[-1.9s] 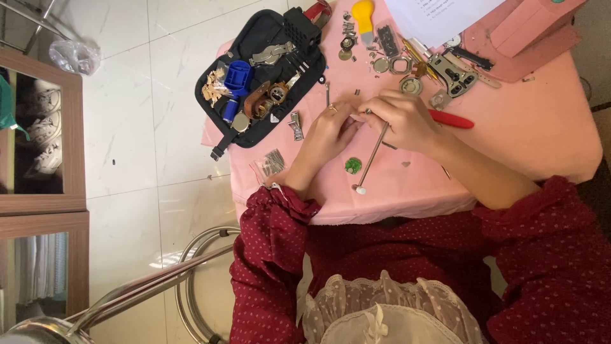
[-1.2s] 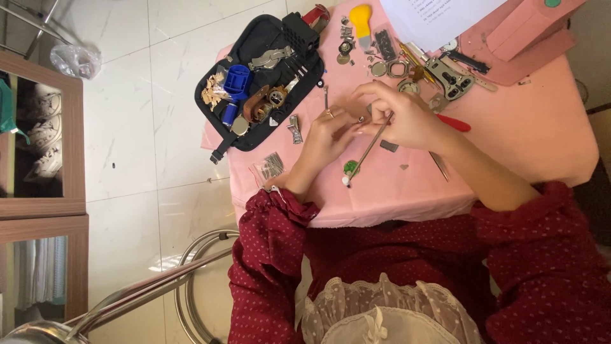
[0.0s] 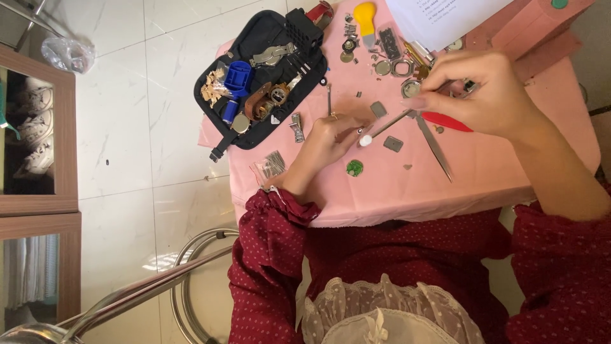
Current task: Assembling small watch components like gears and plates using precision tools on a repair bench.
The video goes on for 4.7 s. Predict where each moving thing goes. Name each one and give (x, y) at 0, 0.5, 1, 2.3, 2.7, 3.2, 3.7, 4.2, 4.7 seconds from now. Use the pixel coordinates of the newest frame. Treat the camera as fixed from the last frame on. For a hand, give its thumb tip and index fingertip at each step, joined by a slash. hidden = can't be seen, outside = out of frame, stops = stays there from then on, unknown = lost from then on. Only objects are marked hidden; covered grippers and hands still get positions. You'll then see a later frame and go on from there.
small watchmaker's hammer with white tip: (401, 117) (395, 115) (394, 110) (385, 119) (380, 113) (346, 140) (340, 136) (343, 144) (355, 144)
left hand: (362, 131)/(368, 124) (358, 130)/(367, 124) (361, 131)/(368, 125) (360, 131)/(367, 129) (359, 130)/(354, 136) (361, 131)/(357, 125) (359, 134)/(357, 127) (358, 133)/(356, 131) (361, 130)/(361, 129)
right hand: (409, 103)/(416, 100) (402, 97)/(422, 98) (399, 98)/(419, 94) (389, 104)/(413, 104) (391, 99)/(404, 105) (343, 123)/(347, 117) (338, 118)/(345, 113) (341, 123)/(348, 117) (351, 113)/(355, 112)

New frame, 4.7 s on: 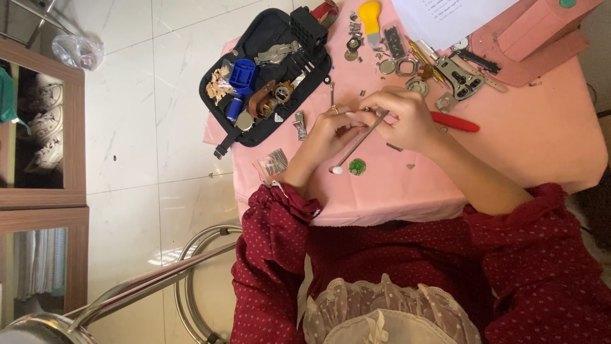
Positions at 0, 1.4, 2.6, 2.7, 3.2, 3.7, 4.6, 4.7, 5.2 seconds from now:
small watchmaker's hammer with white tip: (359, 142) (394, 100) (410, 104) (403, 107) (360, 131) (363, 134) stops
silver metal watch bracelet: (300, 125) (300, 125) (300, 125) (300, 125) (300, 125) (300, 125) (302, 115) (302, 114) (320, 102)
left hand: (365, 128)/(365, 128) (362, 127)/(371, 116) (371, 138)/(378, 130) (368, 135)/(376, 127) (372, 133)/(375, 129) (293, 108)/(284, 99) (301, 129)/(310, 102) (309, 125)/(308, 111) (317, 96)/(307, 68)
right hand: (355, 111)/(359, 110) (409, 82)/(422, 90) (424, 87)/(430, 91) (419, 91)/(428, 92) (361, 115)/(363, 108) (359, 119)/(364, 114) (364, 112)/(371, 110) stops

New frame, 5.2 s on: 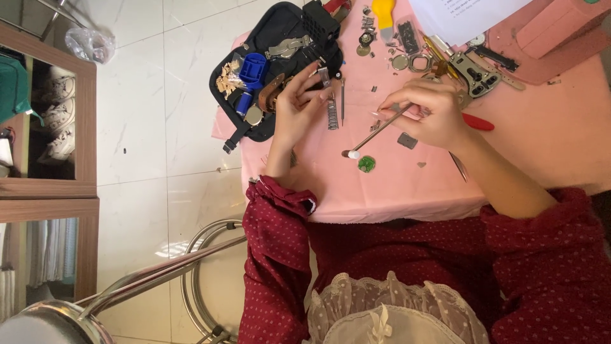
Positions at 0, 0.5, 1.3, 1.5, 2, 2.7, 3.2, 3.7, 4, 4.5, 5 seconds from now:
small watchmaker's hammer with white tip: (377, 131) (379, 143) (377, 156) stops
left hand: (327, 92)/(317, 64) (325, 124)/(322, 110) (327, 130)/(324, 116) (329, 131)/(328, 118) (329, 130)/(332, 121) (327, 131)/(333, 122) (322, 123)/(330, 117) (323, 123)/(331, 118) (321, 123)/(329, 114) (323, 120)/(330, 113) (322, 116)/(329, 108)
right hand: (375, 111)/(382, 108) (374, 124)/(378, 122) (371, 136)/(377, 133) stops

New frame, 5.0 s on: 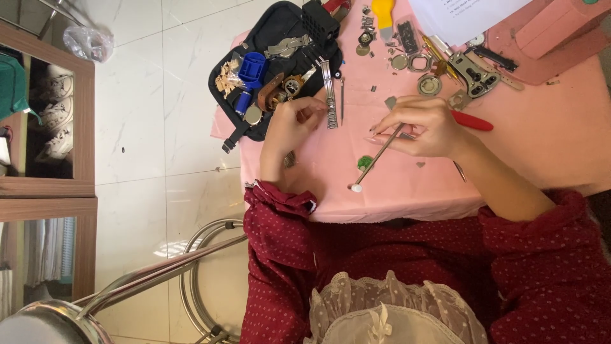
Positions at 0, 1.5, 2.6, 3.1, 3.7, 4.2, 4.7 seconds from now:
small watchmaker's hammer with white tip: (378, 156) (376, 142) (390, 104) (402, 103) (416, 98) (424, 97) (409, 101)
thin steel pin punch: (373, 131) hidden (372, 119) (374, 120) (375, 118) (375, 117) hidden
left hand: (322, 116)/(329, 108) (365, 137)/(379, 117) (370, 126)/(383, 116) (373, 124)/(387, 119) stops
right hand: (370, 137)/(376, 133) (372, 124)/(376, 120) (401, 86)/(412, 102) (420, 64)/(448, 97) (432, 55)/(452, 91) (440, 52)/(457, 92) (429, 58)/(450, 93)

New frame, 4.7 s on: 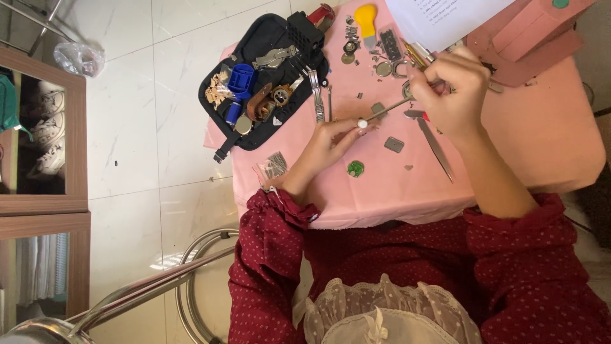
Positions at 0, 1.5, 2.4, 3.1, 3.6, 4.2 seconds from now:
small watchmaker's hammer with white tip: (394, 105) (398, 105) (403, 99) (388, 98) (367, 131) (376, 124)
thin steel pin punch: hidden hidden (366, 124) (367, 122) (368, 118) (375, 106)
right hand: (412, 63)/(434, 96) (420, 68)/(439, 92) (413, 60)/(434, 92) (402, 67)/(419, 100) (359, 142)/(370, 112) (366, 110)/(373, 105)

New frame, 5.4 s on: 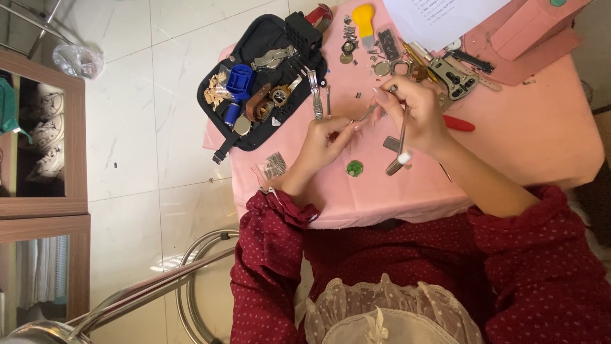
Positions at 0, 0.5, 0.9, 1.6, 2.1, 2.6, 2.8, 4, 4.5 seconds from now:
small watchmaker's hammer with white tip: (402, 137) (399, 142) (429, 140) (441, 140) (440, 134) (432, 148) (446, 143) (489, 292) (481, 272)
thin steel pin punch: (368, 112) (368, 117) (371, 116) (372, 114) (376, 110) (374, 116) (380, 115) (409, 247) (389, 235)
small silver watch link: (354, 123) (353, 124) (360, 124) (357, 122) (360, 115) (362, 125) (364, 125) hidden (374, 238)
left hand: (362, 122)/(355, 142) (361, 124)/(360, 138) (353, 119)/(360, 140) (355, 125)/(359, 123) (359, 119)/(365, 128) (355, 124)/(362, 134) (363, 127)/(367, 137) (394, 245)/(390, 269) (391, 239)/(391, 237)
right hand: (375, 88)/(374, 105) (366, 102)/(367, 114) (377, 94)/(378, 111) (380, 89)/(380, 109) (391, 80)/(384, 99) (386, 89)/(381, 103) (397, 89)/(387, 108) (440, 252)/(424, 245) (410, 222)/(403, 228)

